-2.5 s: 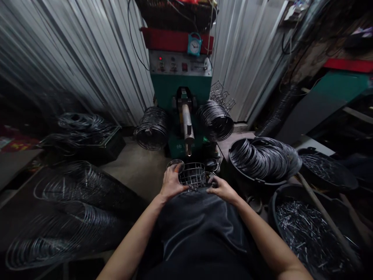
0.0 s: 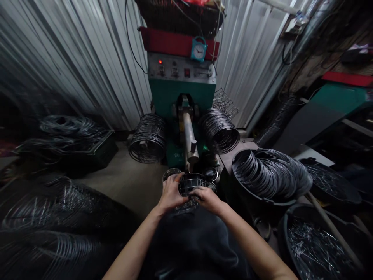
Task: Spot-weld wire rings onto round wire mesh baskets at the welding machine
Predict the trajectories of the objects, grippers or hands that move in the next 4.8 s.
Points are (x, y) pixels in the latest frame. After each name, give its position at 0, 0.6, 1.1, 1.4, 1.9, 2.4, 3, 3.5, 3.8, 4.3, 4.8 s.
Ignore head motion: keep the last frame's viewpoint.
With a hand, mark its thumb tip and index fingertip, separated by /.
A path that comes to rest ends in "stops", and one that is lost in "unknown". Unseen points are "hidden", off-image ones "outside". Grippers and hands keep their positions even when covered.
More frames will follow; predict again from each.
round wire mesh basket: (190, 189) (189, 188) (188, 185) (190, 181) (189, 177) (185, 176) (195, 197) (194, 202) (193, 198) (189, 187) (189, 183)
left hand: (185, 196)/(184, 173) (187, 188)/(185, 169) (188, 180)/(184, 163) (187, 177)/(184, 160) (189, 174)/(184, 159) (180, 182)/(169, 168) (193, 205)/(192, 179) (192, 209)/(190, 181) (190, 205)/(188, 178) (186, 190)/(184, 168) (188, 182)/(183, 164)
right hand: (194, 199)/(187, 195) (197, 191)/(188, 187) (195, 183)/(194, 176) (207, 203)/(207, 200) (215, 203)/(216, 202) (220, 223)/(216, 221) (203, 203)/(201, 195) (198, 214)/(193, 205) (197, 206)/(192, 203) (196, 191)/(189, 188) (194, 182)/(189, 179)

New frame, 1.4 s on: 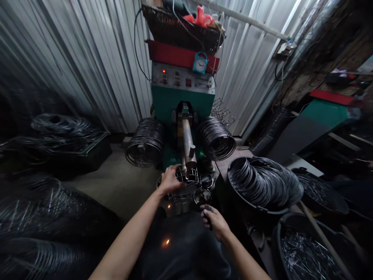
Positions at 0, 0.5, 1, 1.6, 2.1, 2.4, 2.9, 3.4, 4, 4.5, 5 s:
round wire mesh basket: (185, 187) (185, 182) (181, 181) (190, 202) (190, 208) (188, 204) (184, 192) (185, 189) (183, 182) (181, 180) (178, 193)
left hand: (183, 183)/(180, 165) (185, 179)/(181, 164) (176, 188)/(165, 173) (188, 211)/(188, 185) (187, 215)/(187, 187) (185, 211)/(184, 184) (182, 196)/(181, 173) (183, 187)/(180, 169) (181, 181)/(174, 164) (178, 186)/(167, 165) (171, 199)/(161, 182)
right hand: (202, 209)/(202, 207) (210, 210)/(211, 209) (214, 231)/(210, 229) (199, 209)/(196, 201) (193, 220)/(189, 211) (192, 212)/(187, 209) (191, 197)/(184, 193) (190, 188)/(185, 185) (210, 222)/(209, 218) (222, 209)/(221, 208) (212, 224)/(209, 222)

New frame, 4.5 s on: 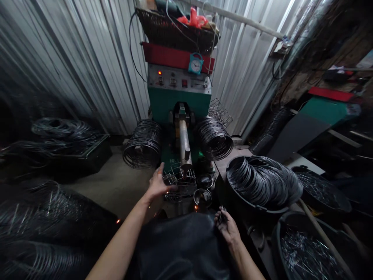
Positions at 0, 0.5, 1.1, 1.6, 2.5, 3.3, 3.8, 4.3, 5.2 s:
round wire mesh basket: (180, 181) (176, 194) (191, 207) (188, 203) (183, 189) (182, 183) (185, 194) stops
left hand: (176, 187)/(165, 166) (169, 200)/(159, 184) (184, 216)/(183, 189) (182, 209)/(181, 184) (182, 188)/(178, 170) (182, 179)/(176, 164) (183, 194)/(177, 175) (180, 193)/(172, 172) (177, 175)/(173, 180)
right hand: (221, 209)/(221, 208) (211, 225)/(208, 223) (194, 214)/(188, 210) (192, 212)/(184, 207) (188, 189)/(182, 187) (209, 217)/(210, 218) (209, 239)/(209, 237) (211, 234)/(210, 232) (188, 173)/(187, 175)

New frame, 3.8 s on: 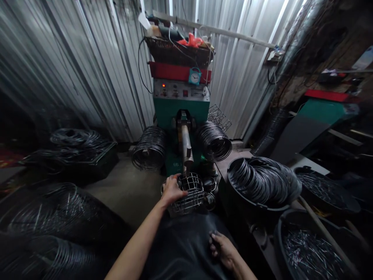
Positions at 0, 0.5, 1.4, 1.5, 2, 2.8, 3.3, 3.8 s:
round wire mesh basket: (187, 193) (187, 194) (187, 194) (187, 191) (188, 192) (172, 201) (170, 206) (167, 222)
left hand: (185, 192)/(180, 175) (183, 191)/(175, 173) (180, 175)/(176, 180) (178, 172)/(176, 176) (169, 200)/(172, 199) outside outside (71, 263)/(70, 249)
right hand: (211, 235)/(211, 234) (212, 230)/(211, 229) (189, 173)/(189, 175) (190, 171)/(189, 173) (189, 173)/(191, 175) (167, 191)/(171, 195) (169, 199)/(173, 203) (175, 222)/(182, 225)

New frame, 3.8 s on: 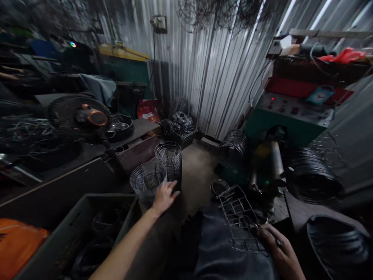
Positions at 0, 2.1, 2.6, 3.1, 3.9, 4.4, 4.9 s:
round wire mesh basket: (242, 220) (252, 251) (252, 251) (252, 251) (252, 251) (243, 262) (243, 260)
large wire ring: hidden hidden (311, 206) (328, 212) outside outside (257, 259)
thin wire ring: hidden hidden hidden (224, 158) (215, 198) (206, 238) (209, 238)

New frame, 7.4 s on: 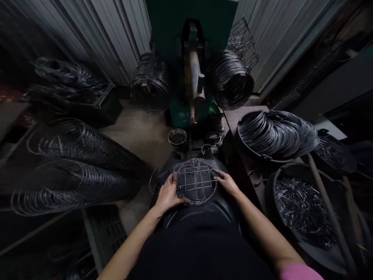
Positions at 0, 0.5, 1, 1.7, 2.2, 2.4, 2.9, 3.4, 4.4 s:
thin wire ring: (163, 182) (167, 180) (167, 179) (168, 179) (171, 177) (168, 179) (183, 146) (195, 171) (196, 179)
left hand: (188, 201)/(177, 171) (181, 191)/(176, 171) (182, 175)/(182, 168) (185, 197)/(177, 168) (187, 189)/(181, 166) (179, 192)/(177, 165) (160, 145)/(159, 154) (179, 167)/(176, 157) (180, 176)/(182, 169)
right hand: (213, 177)/(212, 169) (218, 173)/(215, 169) (215, 171)/(212, 166) (214, 175)/(212, 168) (215, 174)/(212, 168) (215, 178)/(212, 171) (205, 168)/(200, 164) (214, 169)/(210, 162) (215, 175)/(211, 166)

